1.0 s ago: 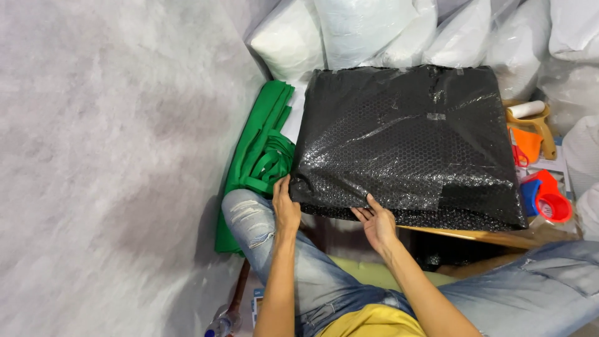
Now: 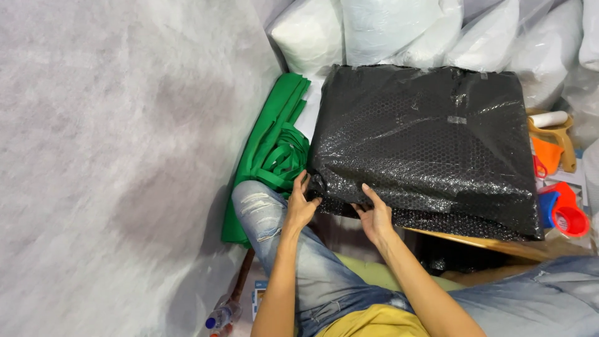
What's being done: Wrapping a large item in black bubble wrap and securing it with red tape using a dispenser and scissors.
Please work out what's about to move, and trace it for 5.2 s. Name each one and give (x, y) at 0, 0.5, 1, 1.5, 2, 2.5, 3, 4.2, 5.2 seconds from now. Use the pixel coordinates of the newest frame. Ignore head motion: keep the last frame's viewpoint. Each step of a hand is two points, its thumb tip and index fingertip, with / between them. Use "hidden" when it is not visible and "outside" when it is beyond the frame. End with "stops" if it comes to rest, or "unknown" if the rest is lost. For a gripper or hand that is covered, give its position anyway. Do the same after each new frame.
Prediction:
left hand: (320, 200)/(306, 170) (328, 204)/(326, 196) (309, 177)/(304, 174) (316, 179)/(310, 175) (318, 178)/(314, 176) (318, 182)/(317, 178) (321, 174)/(317, 181) (329, 182)/(322, 180) (327, 185)/(319, 180)
right hand: (364, 183)/(365, 189) (364, 180)/(369, 186) (368, 183)/(369, 187) (368, 187)/(366, 185) (353, 193)/(360, 184) (345, 195)/(349, 202) (344, 195)/(344, 200) (349, 197)/(349, 202) (349, 196)/(347, 199)

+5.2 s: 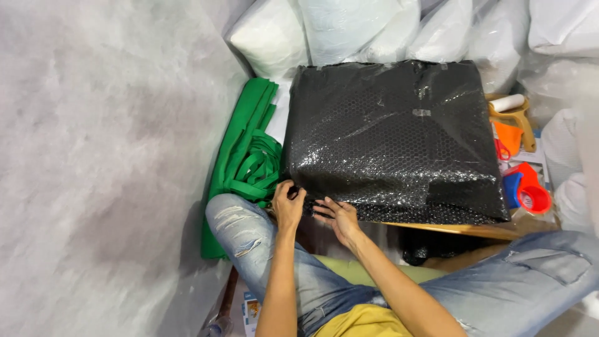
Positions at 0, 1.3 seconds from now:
right hand: (326, 198)/(325, 201) (401, 191)/(406, 198)

